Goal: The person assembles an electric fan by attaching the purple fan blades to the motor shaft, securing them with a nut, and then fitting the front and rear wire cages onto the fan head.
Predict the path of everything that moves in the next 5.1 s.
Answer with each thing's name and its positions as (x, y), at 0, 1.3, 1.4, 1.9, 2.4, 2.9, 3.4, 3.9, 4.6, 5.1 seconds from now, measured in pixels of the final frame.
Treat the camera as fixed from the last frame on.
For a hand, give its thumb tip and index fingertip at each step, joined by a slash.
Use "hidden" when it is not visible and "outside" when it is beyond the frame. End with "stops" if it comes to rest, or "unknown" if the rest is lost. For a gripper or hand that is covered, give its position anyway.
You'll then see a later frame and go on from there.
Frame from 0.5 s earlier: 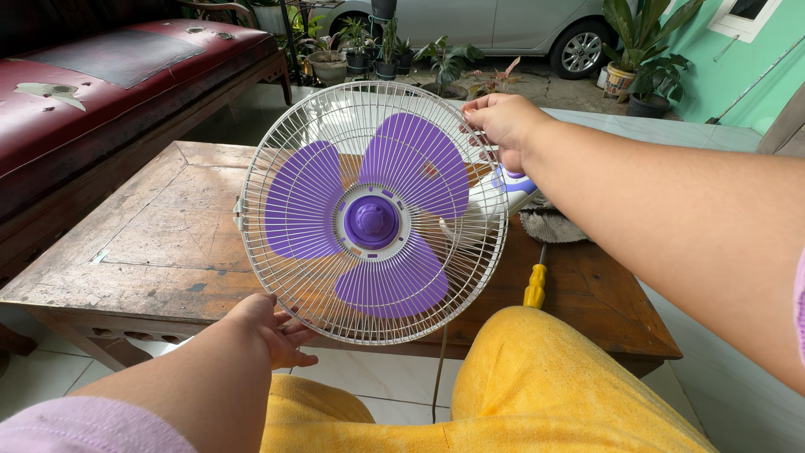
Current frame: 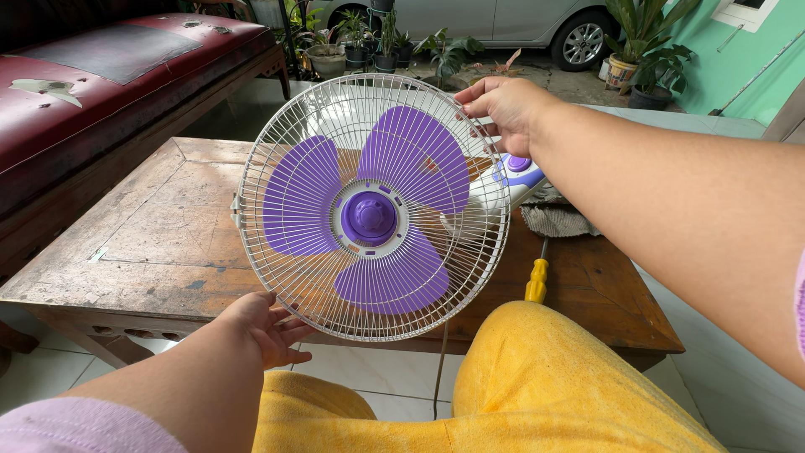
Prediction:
left hand: (275, 292)/(308, 304) (270, 292)/(304, 302) (270, 292)/(303, 300) (273, 291)/(304, 300) (227, 269)/(233, 281) (445, 107)/(428, 73) (440, 116)/(425, 85) (441, 115)/(425, 89) (431, 116)/(397, 70) (438, 195)/(397, 120)
right hand: (463, 109)/(457, 101) (463, 107)/(445, 105) (462, 106)/(446, 103) (462, 104)/(458, 93) (454, 95)/(442, 106) (450, 96)/(447, 107) (447, 103)/(443, 111) (441, 97)/(443, 107) (454, 104)/(449, 116) (497, 171)/(485, 166)

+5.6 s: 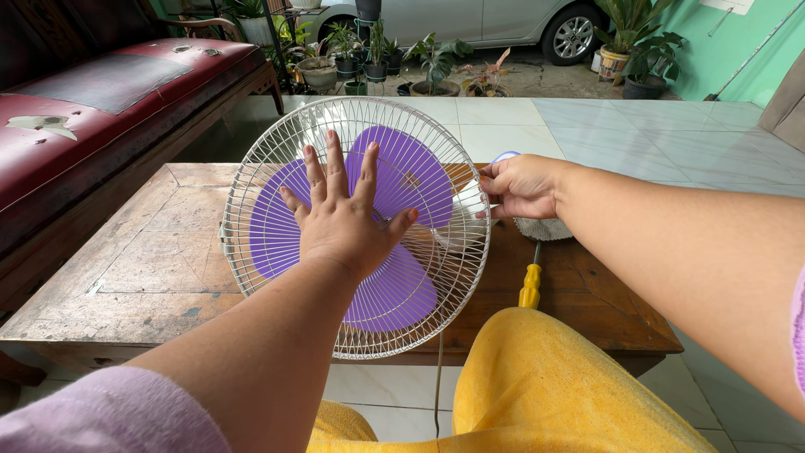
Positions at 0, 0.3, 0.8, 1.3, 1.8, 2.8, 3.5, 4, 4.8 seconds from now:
white electric fan with purple blades and wire cage: (355, 234) (353, 234) (353, 235) (356, 231) (363, 233) (365, 234) (344, 237) (386, 246) (375, 220)
yellow-handled screwdriver: (532, 274) (532, 274) (532, 274) (532, 274) (532, 274) (532, 274) (549, 277) (435, 94) (504, 141)
left hand: (415, 213)/(372, 144) (416, 212)/(372, 145) (339, 198)/(294, 155) (251, 312)/(258, 308) (242, 279)/(248, 268) (227, 249)/(241, 251) (200, 245)/(211, 251) (213, 229)/(224, 240) (239, 266)/(277, 280)
right hand: (474, 180)/(462, 182) (473, 182)/(463, 182) (489, 242)/(476, 232) (484, 195)/(474, 191) (463, 146)/(455, 161) (536, 137)/(521, 156) (536, 263)/(544, 255) (424, 132)/(442, 100) (482, 151)/(487, 149)

